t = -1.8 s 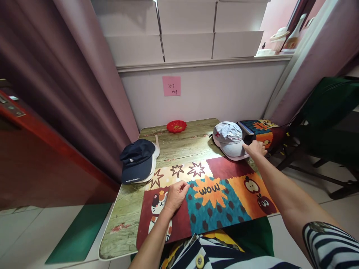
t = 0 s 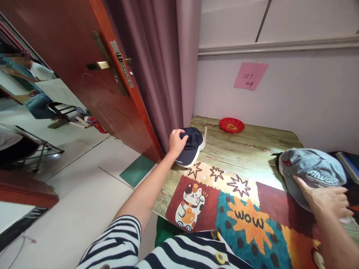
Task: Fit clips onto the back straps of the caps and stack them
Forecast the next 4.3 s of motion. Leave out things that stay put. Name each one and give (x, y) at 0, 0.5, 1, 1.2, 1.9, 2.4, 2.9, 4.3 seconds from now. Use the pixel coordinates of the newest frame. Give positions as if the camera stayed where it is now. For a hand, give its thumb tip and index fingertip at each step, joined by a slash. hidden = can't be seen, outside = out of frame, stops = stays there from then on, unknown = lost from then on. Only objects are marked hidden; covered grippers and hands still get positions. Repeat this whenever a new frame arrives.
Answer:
navy baseball cap: (190, 145) (188, 145) (192, 134) (209, 136) (229, 157) (232, 174) (234, 170) (229, 165)
left hand: (188, 137)/(187, 134) (188, 129)/(188, 127) (193, 120)/(192, 116) (209, 120)/(208, 115) (219, 136)/(220, 140) (227, 166)/(225, 162) (226, 157)/(229, 152) (223, 147)/(220, 142)
right hand: (294, 176)/(348, 186) (295, 175)/(337, 187) (289, 161)/(295, 153) (253, 148)/(243, 144) (259, 145)/(251, 143) (253, 170)/(252, 171) (250, 149)/(249, 153) (248, 144)/(240, 148)

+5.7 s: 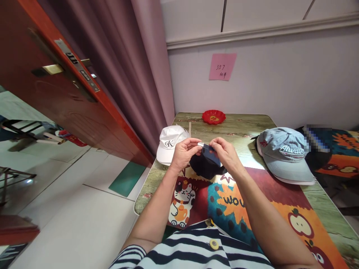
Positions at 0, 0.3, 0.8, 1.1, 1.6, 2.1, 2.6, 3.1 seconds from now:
navy baseball cap: (208, 162) (208, 164) (207, 167) (208, 165) (208, 168) (207, 170) (207, 167) (211, 167)
left hand: (204, 147)/(201, 143) (205, 150)/(203, 145) (205, 151)/(201, 150) (204, 151)/(201, 151) (209, 154)/(205, 153) (207, 156)/(207, 157) (210, 153)/(206, 154) (207, 154)/(205, 154)
right hand: (211, 144)/(210, 147) (209, 147)/(210, 146) (208, 152)/(210, 152) (212, 153)/(215, 159) (210, 153)/(213, 158) (207, 156)/(210, 160) (211, 151)/(214, 159) (216, 151)/(221, 158)

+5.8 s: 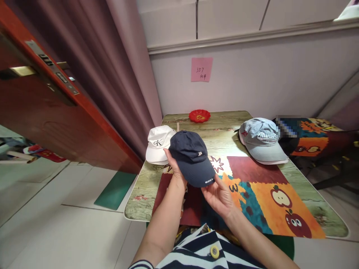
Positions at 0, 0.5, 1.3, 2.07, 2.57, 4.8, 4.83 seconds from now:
navy baseball cap: (191, 157) (241, 114) (262, 127) (261, 135) (261, 136) (263, 138) (263, 138)
right hand: (212, 173)/(210, 167) (258, 127)/(257, 123) (280, 141)/(280, 139) (280, 149)/(281, 153) (279, 149)/(286, 150) (210, 144)/(210, 143) (211, 144)/(211, 143)

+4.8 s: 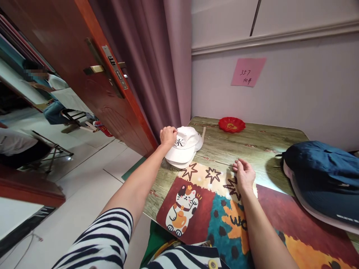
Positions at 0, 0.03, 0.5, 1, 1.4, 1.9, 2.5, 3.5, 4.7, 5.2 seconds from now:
white CK logo cap: (183, 144) (184, 143) (202, 137) (234, 171) (231, 172) (240, 157) (234, 174) (231, 178) (235, 177) (233, 172)
left hand: (176, 133)/(177, 134) (176, 131)/(178, 133) (194, 129)/(195, 130) unknown
right hand: (238, 161)/(238, 159) (239, 161)/(239, 159) (241, 151)/(226, 151) (265, 152)/(238, 145) (261, 154)/(238, 150) (268, 155)/(266, 149) (238, 169)/(242, 172) (237, 170)/(229, 161) (240, 156)/(235, 159) (241, 161)/(238, 165)

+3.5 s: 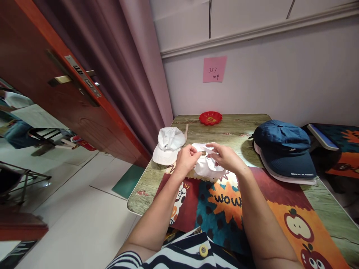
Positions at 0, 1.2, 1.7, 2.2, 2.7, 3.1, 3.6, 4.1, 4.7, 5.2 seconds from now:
left hand: (202, 153)/(197, 154) (206, 152)/(199, 153) (200, 146)/(197, 146) (205, 145)/(201, 145) (208, 148)/(205, 147) (205, 149)/(202, 148) (204, 147)/(200, 146) (207, 149)/(202, 148) (206, 148)/(202, 147) (208, 147)/(210, 148)
right hand: (212, 156)/(205, 149) (210, 142)/(208, 146) (212, 147)/(211, 150) (210, 147)/(211, 150) (210, 149)/(210, 152) (212, 151)/(215, 155) (213, 151)/(213, 154) (210, 151)/(212, 156) (206, 151)/(212, 158) (206, 151)/(211, 157)

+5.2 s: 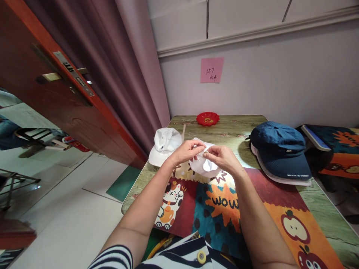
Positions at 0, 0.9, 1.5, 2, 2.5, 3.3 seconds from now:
white CK logo cap: (205, 162) (205, 162) (209, 168) (212, 159) (207, 160) (205, 151)
left hand: (206, 149)/(207, 150) (204, 153)/(203, 154) (207, 162)/(204, 161) (188, 126)/(196, 128) (174, 138)/(191, 131) (179, 141)/(199, 135)
right hand: (204, 154)/(208, 160) (208, 151)/(210, 157) (217, 146)/(221, 155) (238, 138)/(217, 144) (234, 138)/(220, 134) (224, 138)/(208, 135)

